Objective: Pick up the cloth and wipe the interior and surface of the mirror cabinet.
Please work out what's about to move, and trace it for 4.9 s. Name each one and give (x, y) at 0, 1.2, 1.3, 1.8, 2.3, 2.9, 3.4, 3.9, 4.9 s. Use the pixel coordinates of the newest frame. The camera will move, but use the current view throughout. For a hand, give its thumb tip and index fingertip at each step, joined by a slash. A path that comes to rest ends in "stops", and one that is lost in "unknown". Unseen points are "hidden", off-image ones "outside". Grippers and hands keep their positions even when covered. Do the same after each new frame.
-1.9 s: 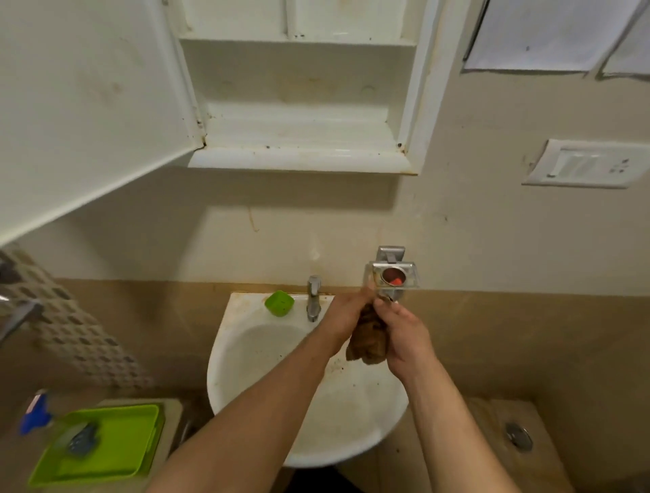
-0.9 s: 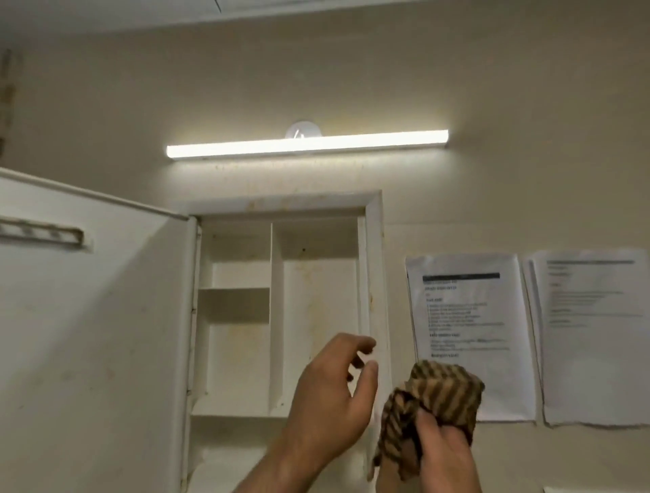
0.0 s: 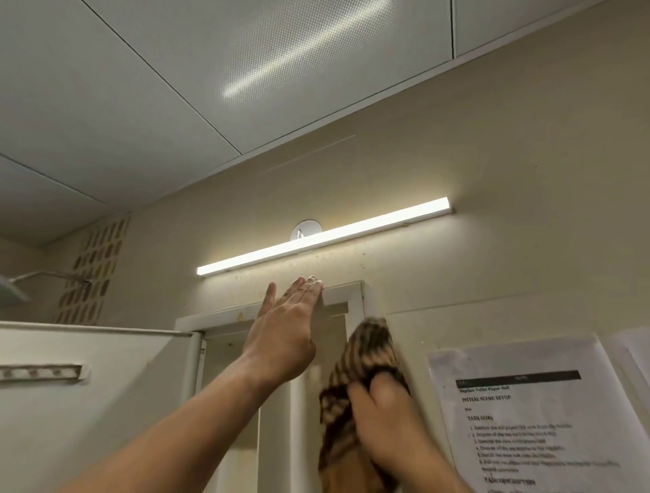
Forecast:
brown striped cloth: (357, 391) (365, 382) (368, 386) outside outside outside outside outside hidden
left hand: (299, 326)/(318, 269) (317, 378)/(318, 328) (327, 387)/(324, 335) outside/(344, 425) outside outside outside outside outside
right hand: (345, 377)/(352, 399) (345, 368)/(348, 392) (347, 375)/(346, 396) outside outside outside outside outside unknown

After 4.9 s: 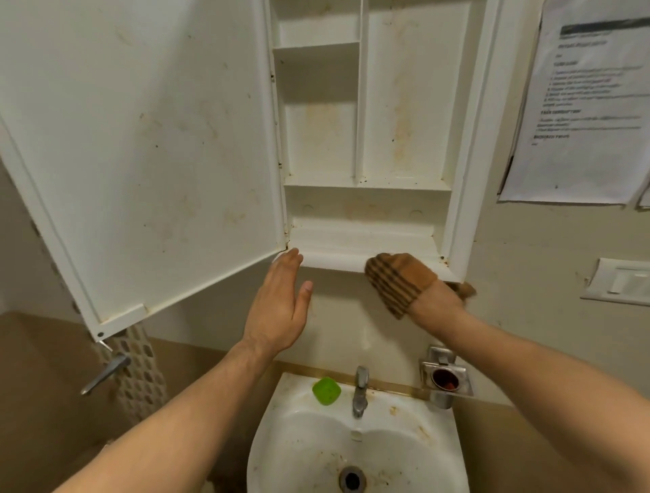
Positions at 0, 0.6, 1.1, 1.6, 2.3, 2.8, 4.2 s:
brown striped cloth: hidden (408, 262) (448, 155) outside outside outside (459, 14)
left hand: (307, 281)/(300, 255) (402, 279)/(405, 290) (415, 169)/(430, 149) (389, 59)/outside outside outside (370, 65)/outside

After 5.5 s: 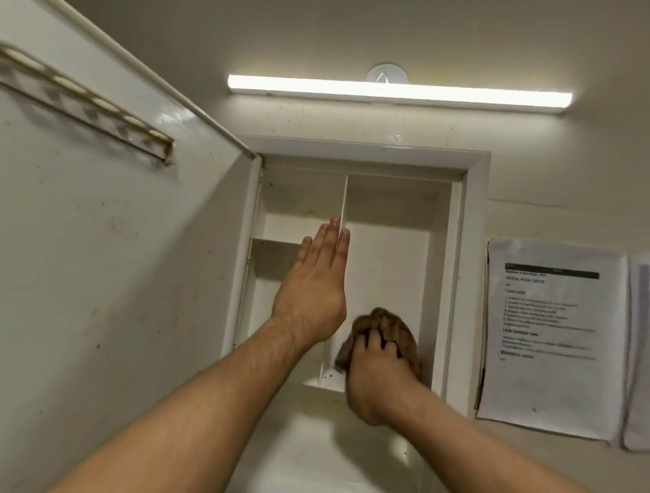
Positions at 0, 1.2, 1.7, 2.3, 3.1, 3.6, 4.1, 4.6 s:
brown striped cloth: (380, 335) (377, 250) (406, 232) (459, 221) outside outside (250, 459) (284, 444)
left hand: (334, 279)/(338, 227) (336, 280)/(342, 226) (327, 283)/(339, 226) (327, 283)/(339, 229) outside/(346, 452) outside/(314, 473) (232, 477)/(246, 459) (270, 456)/(285, 430)
right hand: (365, 382)/(360, 335) (366, 286)/(373, 239) (418, 261)/(414, 241) (461, 262)/(454, 248) outside outside/(329, 465) outside/(347, 492) outside/(354, 491)

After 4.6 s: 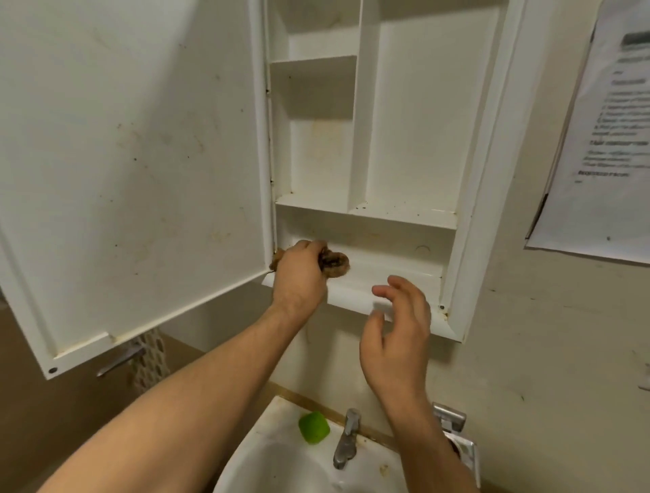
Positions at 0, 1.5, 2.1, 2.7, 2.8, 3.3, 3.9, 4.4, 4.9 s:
brown striped cloth: (325, 262) (347, 241) (319, 242) (384, 267) (355, 253) (383, 272) (391, 269) (317, 249) (413, 265)
left hand: (314, 269)/(326, 253) (329, 250)/(338, 235) (318, 248)/(320, 240) (374, 270)/(380, 268) (336, 253)/(339, 244) (381, 274)/(389, 265) (369, 270)/(386, 264) (305, 236)/(302, 239) (398, 266)/(401, 265)
right hand: (379, 313)/(372, 289) (370, 316)/(400, 275) (388, 336)/(404, 298) (393, 255)/(408, 199) (397, 260)/(408, 200) (378, 281)/(391, 233) (377, 343)/(389, 290) (376, 346)/(387, 289) (367, 352)/(378, 298)

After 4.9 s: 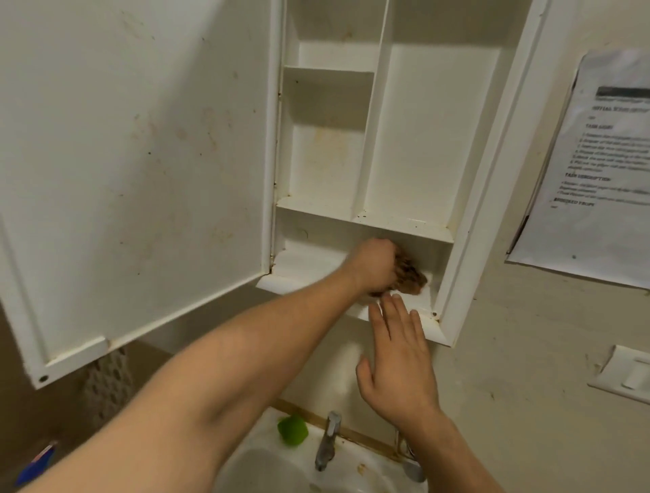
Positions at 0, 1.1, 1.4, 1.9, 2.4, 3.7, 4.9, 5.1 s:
brown striped cloth: (406, 273) (322, 277) (343, 264) (410, 94) (363, 207) (421, 213) (390, 246) (414, 265)
left hand: (393, 273)/(395, 273) (313, 261)/(306, 267) (353, 232)/(351, 249) (371, 170)/(365, 141) (320, 186)/(332, 174) (334, 224)/(351, 211) (311, 229)/(330, 212) (293, 226)/(309, 209)
right hand: (365, 356)/(375, 304) (360, 330)/(365, 297) (321, 273)/(357, 222) (418, 103)/(434, 64) (368, 217)/(360, 215) (434, 208)/(434, 206) (403, 273)/(388, 243) (410, 267)/(405, 245)

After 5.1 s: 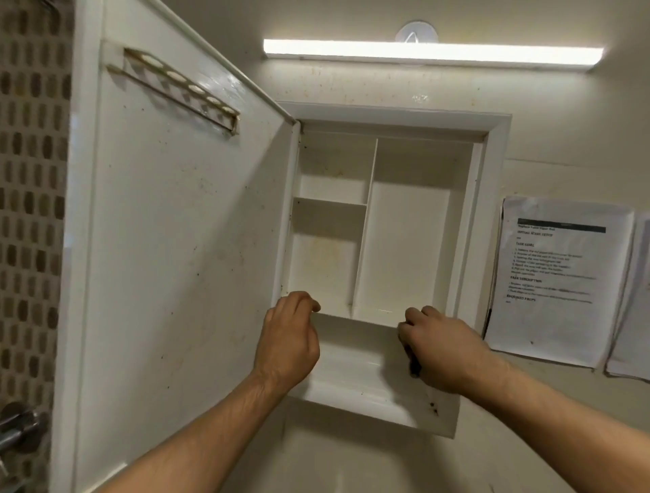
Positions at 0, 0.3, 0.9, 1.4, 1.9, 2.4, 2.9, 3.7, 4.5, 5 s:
brown striped cloth: (411, 358) (334, 272) (324, 178) (324, 180) (316, 176) (309, 182) (330, 193) (323, 190) (308, 244) hidden
left hand: (302, 326)/(316, 309) (299, 307)/(306, 281) (314, 226)/(320, 197) (311, 227)/(316, 219) (311, 231)/(317, 223) (309, 226)/(317, 216) (309, 229)/(315, 218) (300, 221)/(314, 211) (294, 283)/(301, 255) (295, 279)/(298, 249)
right hand: (408, 360)/(400, 339) (345, 287)/(327, 260) (345, 176)/(342, 177) (325, 178)/(333, 176) (323, 175)/(328, 175) (317, 184)/(311, 183) (332, 184)/(331, 182) (319, 185)/(311, 191) (318, 245)/(320, 232) (307, 257)/(311, 246)

